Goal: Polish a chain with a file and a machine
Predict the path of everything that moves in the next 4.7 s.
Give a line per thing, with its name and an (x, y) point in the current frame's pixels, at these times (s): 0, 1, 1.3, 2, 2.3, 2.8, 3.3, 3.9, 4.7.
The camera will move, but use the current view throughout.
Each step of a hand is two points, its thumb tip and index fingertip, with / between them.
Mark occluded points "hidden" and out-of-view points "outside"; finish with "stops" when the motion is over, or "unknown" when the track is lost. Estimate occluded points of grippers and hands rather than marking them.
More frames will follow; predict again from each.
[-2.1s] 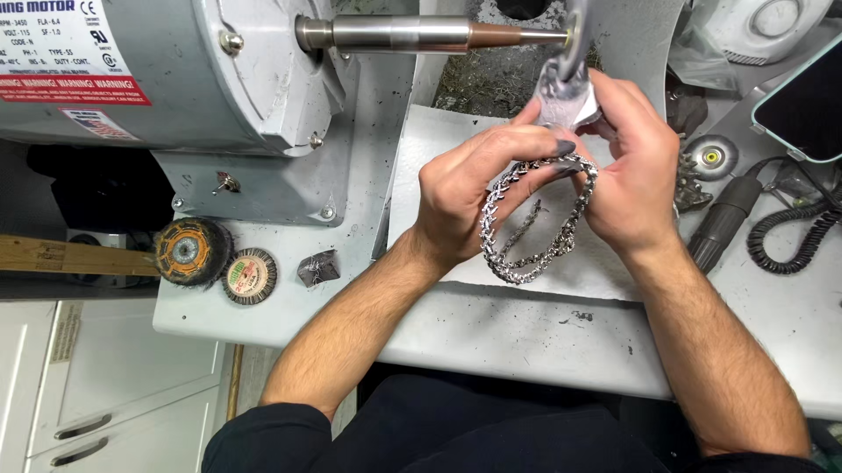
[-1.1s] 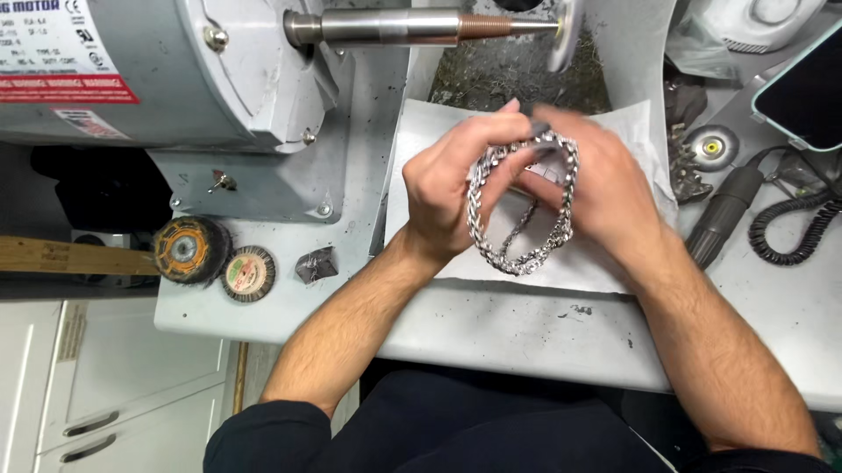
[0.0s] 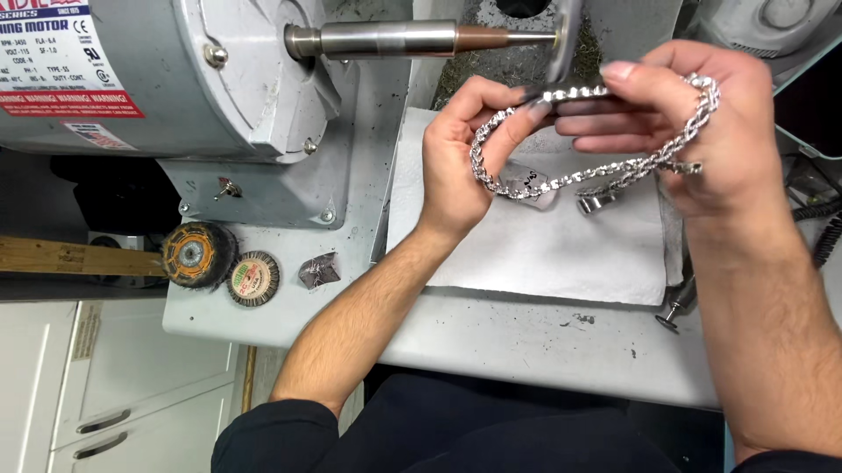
silver braided chain: (566, 95) (574, 67) (574, 62) (540, 75) (539, 76) (540, 75) (575, 65) (577, 63) (539, 73)
left hand: (540, 111)/(525, 111) (533, 90)/(524, 83) (529, 85)/(522, 80) (518, 94)/(512, 89) (522, 90)/(518, 87) (520, 94)/(518, 85) (519, 91)/(519, 85) (530, 90)/(526, 78) (511, 92)/(509, 82)
right hand: (609, 70)/(621, 101) (605, 35)/(586, 55) (598, 33)/(581, 46) (585, 39)/(573, 53) (591, 39)/(611, 35) (585, 44)/(594, 42) (593, 32)/(613, 12) (600, 23)/(605, 31) (581, 22)/(588, 9)

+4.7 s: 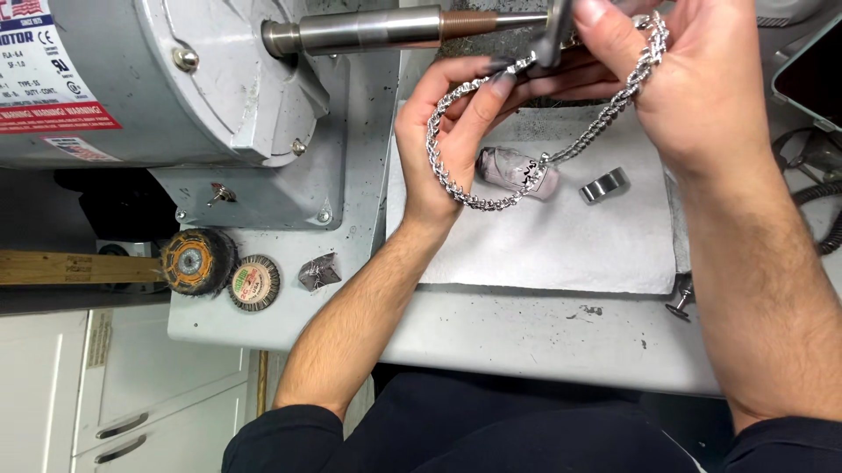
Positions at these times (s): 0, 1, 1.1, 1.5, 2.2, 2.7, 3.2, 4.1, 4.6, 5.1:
silver braided chain: (530, 59) (526, 58) (527, 58) (545, 81) (555, 104) (550, 108) (539, 115) (545, 103) (553, 71) (567, 46)
left hand: (502, 82)/(500, 71) (499, 83)/(493, 62) (501, 84)/(492, 61) (498, 107)/(487, 91) (513, 134)/(511, 114) (494, 129)/(515, 92) (518, 134)/(518, 109) (515, 130)/(511, 106) (528, 96)/(517, 92) (539, 80)/(536, 68)
right hand: (573, 1)/outside (578, 3)/outside (577, 1)/(565, 2) (591, 23)/(611, 42) (589, 79)/(633, 83) (573, 73)/(625, 85) (554, 89)/(586, 102) (578, 66)/(571, 94) (593, 51)/(622, 56) (594, 14)/(631, 29)

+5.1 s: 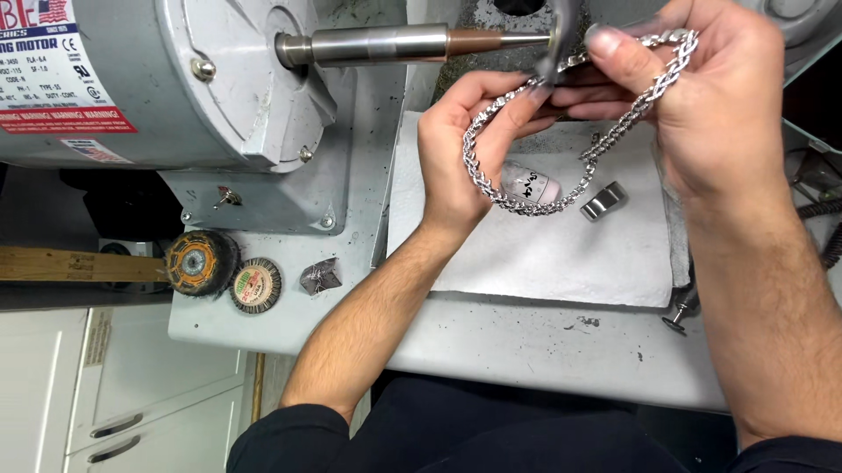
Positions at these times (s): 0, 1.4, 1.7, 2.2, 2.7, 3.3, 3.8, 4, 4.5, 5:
silver braided chain: (566, 64) (573, 57) (574, 58) (571, 61) (568, 60) (537, 78) (536, 80) (534, 81) (532, 81) (567, 59)
left hand: (538, 96)/(536, 84) (548, 88)/(544, 80) (541, 90)/(539, 80) (536, 90)/(536, 83) (533, 90)/(533, 84) (518, 102)/(512, 98) (518, 107)/(512, 101) (510, 112)/(503, 104) (507, 110)/(501, 107) (530, 91)/(531, 81)
right hand: (591, 35)/(627, 51) (595, 26)/(599, 41) (592, 37)/(596, 41) (587, 41)/(587, 50) (583, 45)/(588, 47) (579, 40)/(575, 60) (581, 44)/(593, 57) (571, 45)/(567, 66) (575, 39)/(557, 63) (597, 25)/(584, 36)

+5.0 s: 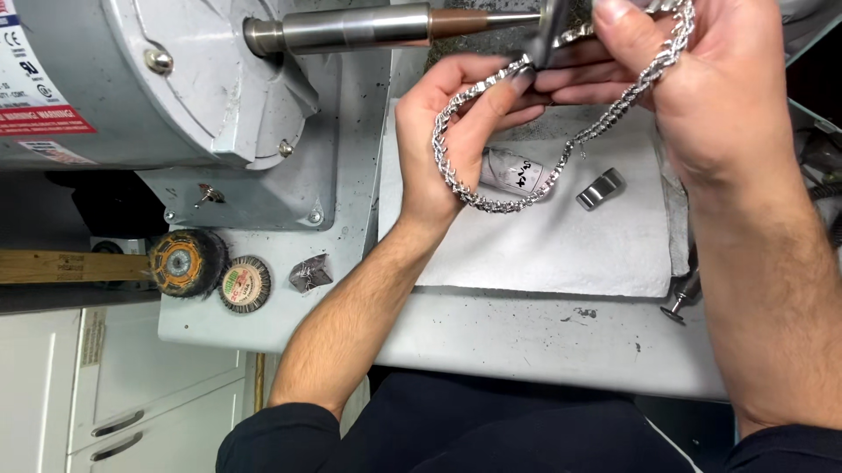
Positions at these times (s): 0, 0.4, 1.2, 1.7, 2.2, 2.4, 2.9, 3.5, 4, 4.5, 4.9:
silver braided chain: (559, 41) (561, 59) (513, 142) (489, 157) (504, 162) (502, 165) (504, 175) (532, 135) (527, 99) (526, 100) (506, 76)
pale pink polishing compound bar: (514, 173) (514, 173) (514, 173) (519, 170) (540, 83) (541, 85) (544, 93) (517, 192) stops
left hand: (520, 77)/(521, 66) (536, 97)/(530, 83) (498, 153)/(497, 127) (487, 160)/(497, 142) (502, 167)/(498, 148) (502, 169)/(495, 148) (507, 183)/(503, 154) (503, 148)/(494, 124) (495, 123)/(482, 107) (477, 119)/(483, 108) (451, 105)/(458, 94)
right hand: (591, 2)/(578, 14) (621, 10)/(607, 29) (552, 136)/(597, 135) (481, 183)/(514, 160) (525, 108)/(540, 62) (525, 107)/(543, 62) (531, 117)/(539, 66) (619, 176)/(587, 128) (570, 61)/(558, 96) (588, 54)/(582, 84) (570, 11)/(519, 46)

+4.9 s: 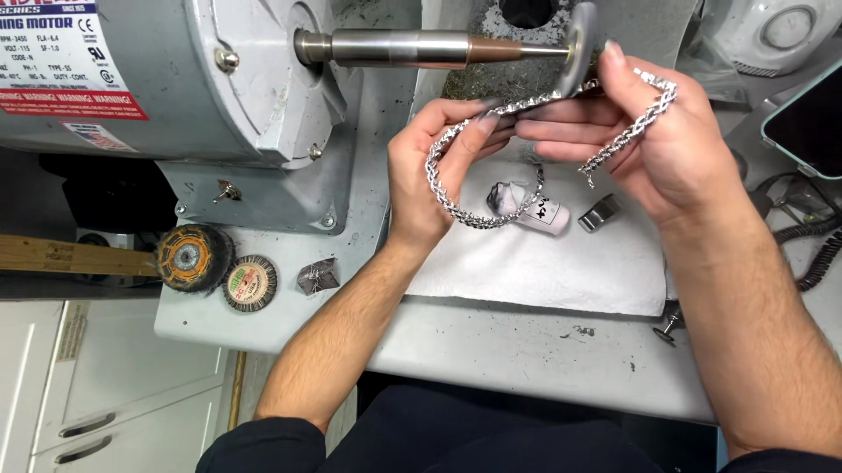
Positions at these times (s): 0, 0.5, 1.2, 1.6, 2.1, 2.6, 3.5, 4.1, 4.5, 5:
left hand: (487, 122)/(492, 112) (497, 116)/(500, 102) (498, 111)/(499, 101) (505, 105)/(508, 94) (503, 104)/(506, 92) (513, 102)/(519, 88) (522, 101)/(527, 89) (525, 105)/(529, 91) (521, 100)/(526, 88) (530, 107)/(529, 94)
right hand: (604, 48)/(550, 75) (620, 38)/(573, 63) (618, 49)/(595, 83) (618, 57)/(613, 84) (614, 65)/(617, 91) (623, 66)/(633, 92) (635, 62)/(644, 88) (635, 61)/(619, 78) (624, 58)/(588, 70) (644, 62)/(626, 75)

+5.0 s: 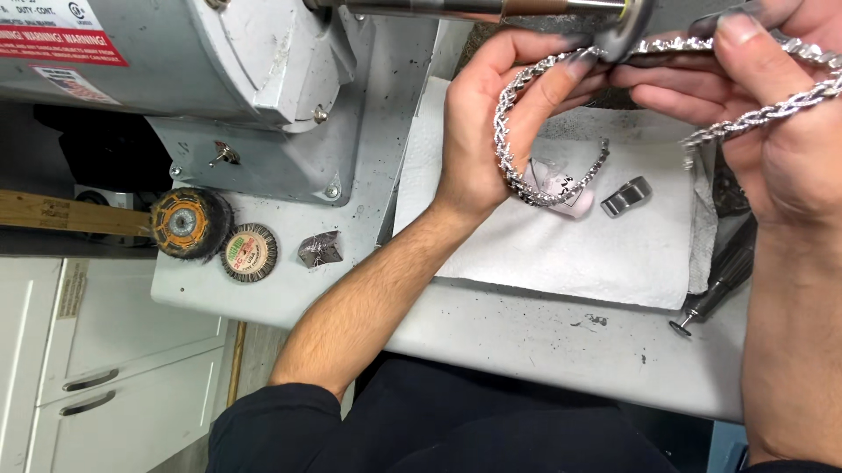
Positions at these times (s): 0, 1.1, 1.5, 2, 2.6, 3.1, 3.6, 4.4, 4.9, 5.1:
silver braided chain: (595, 51) (620, 87) (613, 77) (608, 49) (609, 47) (602, 46) (607, 49) (585, 82) stops
left hand: (577, 68)/(575, 52) (592, 100)/(588, 81) (565, 100)/(567, 64) (570, 61)/(576, 38) (580, 60)/(564, 45) (574, 60)/(556, 45) (577, 66)/(559, 51) (525, 85)/(530, 60) (561, 106)/(552, 70) (556, 103)/(559, 66)
right hand: (723, 17)/(697, 33) (671, 87)/(721, 56) (694, 40)/(708, 46) (704, 4)/outside outside (724, 0)/(665, 7) outside (676, 41)/(698, 56) (661, 38)/(654, 67) (649, 43)/(646, 66)

